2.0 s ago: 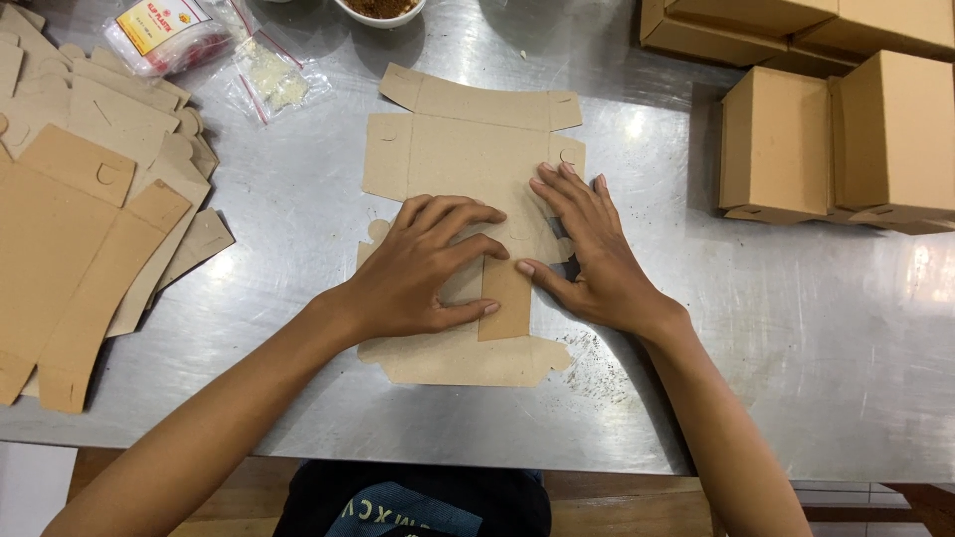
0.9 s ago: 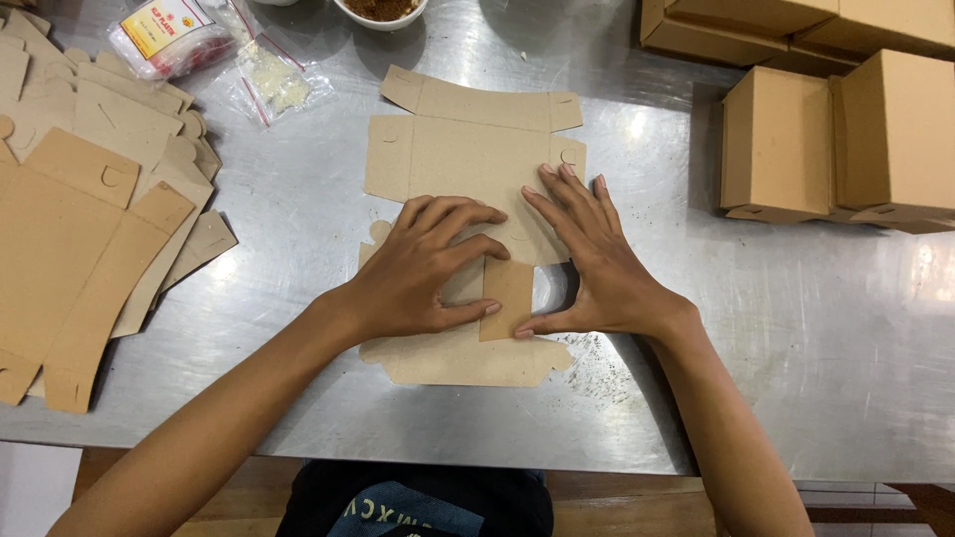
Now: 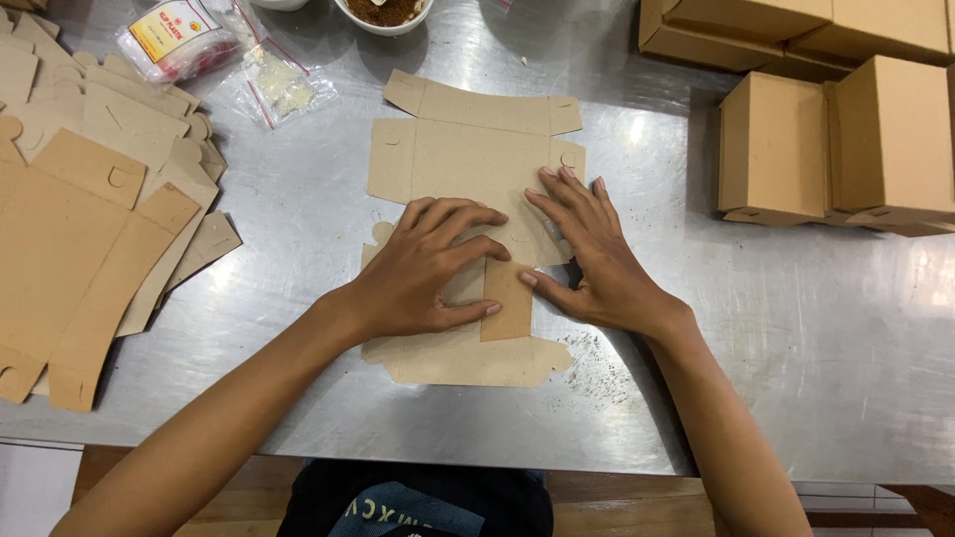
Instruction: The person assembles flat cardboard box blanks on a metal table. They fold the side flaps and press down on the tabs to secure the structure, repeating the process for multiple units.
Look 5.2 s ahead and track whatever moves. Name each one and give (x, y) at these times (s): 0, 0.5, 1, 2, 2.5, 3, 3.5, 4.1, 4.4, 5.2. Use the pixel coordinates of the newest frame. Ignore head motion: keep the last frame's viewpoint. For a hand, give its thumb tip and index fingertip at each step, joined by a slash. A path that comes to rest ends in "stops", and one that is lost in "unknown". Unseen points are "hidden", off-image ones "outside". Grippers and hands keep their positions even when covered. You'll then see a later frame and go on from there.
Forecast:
flat cardboard box blank: (473, 230) (471, 233) (460, 239) (444, 241) (456, 236) stops
left hand: (497, 308)/(503, 261) (416, 252)/(421, 207) (352, 289)/(353, 252) (391, 257)/(414, 243) (397, 270)/(411, 232) (405, 310)/(426, 231) (407, 330)/(434, 228) (403, 285)/(424, 231) (401, 272)/(421, 229) (403, 326)/(431, 233)
right hand: (520, 279)/(521, 191) (518, 311)/(521, 195) (519, 333)/(509, 215) (465, 292)/(452, 220) (448, 300)/(464, 216) stops

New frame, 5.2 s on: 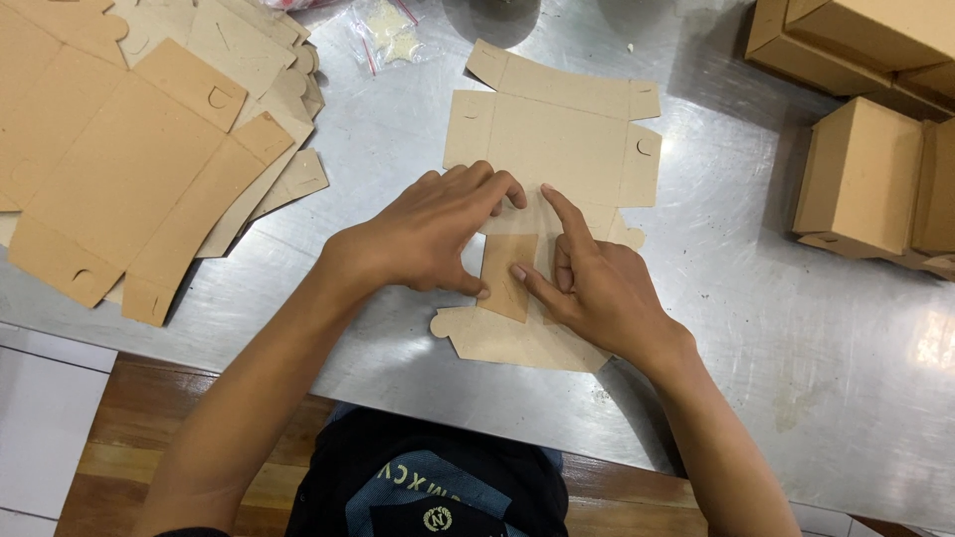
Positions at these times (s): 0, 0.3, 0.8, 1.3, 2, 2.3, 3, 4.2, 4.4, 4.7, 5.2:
flat cardboard box blank: (540, 210) (540, 211) (540, 211) (540, 211) (540, 211) (540, 210) (540, 210) (548, 224) (551, 223) (533, 211) (496, 252)
left hand: (474, 293)/(518, 206) (475, 301)/(519, 207) (477, 273)/(514, 204) (480, 240)/(508, 205) (477, 270)/(513, 204) (474, 291)/(515, 206) (475, 277)/(515, 208) (476, 279)/(507, 225) (473, 295)/(504, 237) (491, 308)/(489, 290) (567, 370)/(551, 321)
right hand: (526, 276)/(550, 196) (528, 275)/(549, 194) (526, 277)/(548, 196) (527, 275)/(549, 195) (528, 277)/(549, 195) (526, 278)/(549, 195) (526, 275)/(548, 195) (573, 299)/(570, 245) (588, 290)/(582, 250) (661, 231)/(675, 167) (691, 228)/(681, 205)

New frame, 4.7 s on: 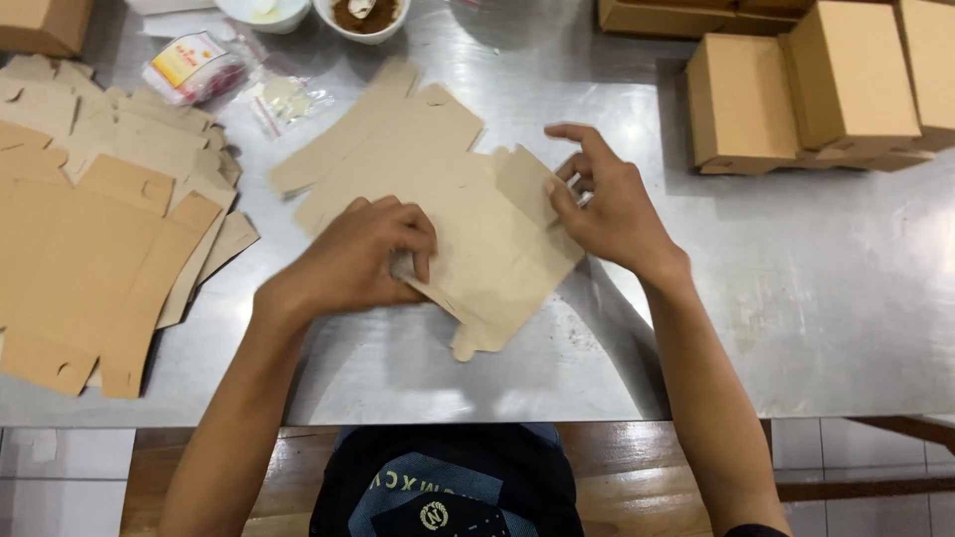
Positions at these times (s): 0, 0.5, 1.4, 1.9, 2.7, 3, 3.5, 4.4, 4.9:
flat cardboard box blank: (436, 209) (413, 253) (396, 249) (378, 252) (384, 255) (383, 256) (383, 251) stops
left hand: (426, 304)/(418, 288) (508, 341)/(482, 302) (510, 322)/(476, 189) (494, 297)/(474, 178) (482, 320)/(484, 200) (481, 320)/(482, 199) (483, 290)/(483, 196) (472, 255)/(477, 180) (472, 259)/(476, 186)
right hand: (556, 195)/(548, 137) (584, 186)/(573, 169) (522, 205)/(519, 177) (484, 248)/(472, 211) (493, 287)/(504, 148) (490, 246)/(510, 137) (495, 200)/(514, 141) (479, 312)/(480, 164) (485, 282)/(496, 147)

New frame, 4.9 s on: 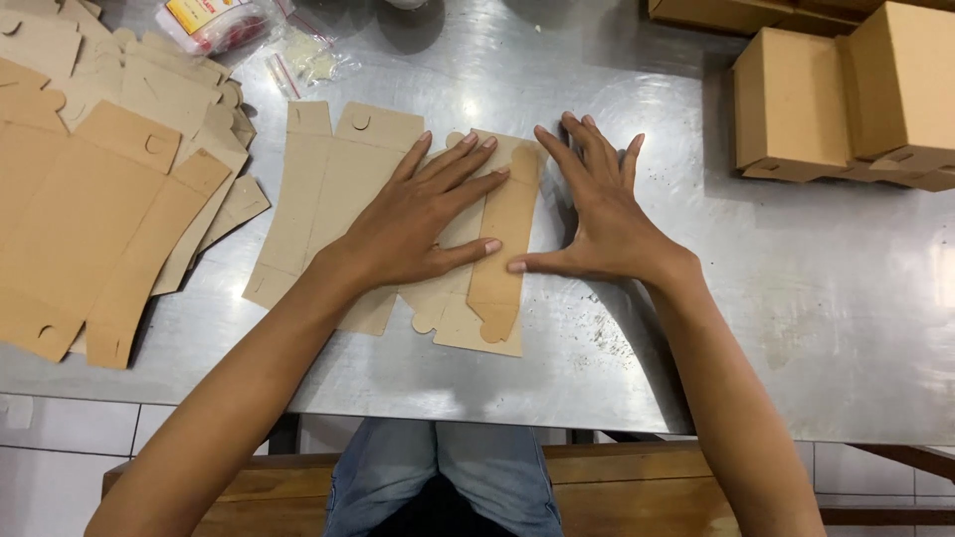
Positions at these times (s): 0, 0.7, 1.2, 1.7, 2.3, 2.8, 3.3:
right hand: (512, 274)/(536, 129) (527, 195)/(544, 128) (520, 218)/(539, 132) (505, 283)/(520, 136) (498, 292)/(511, 140) (524, 210)/(548, 119) (524, 214)/(548, 122)

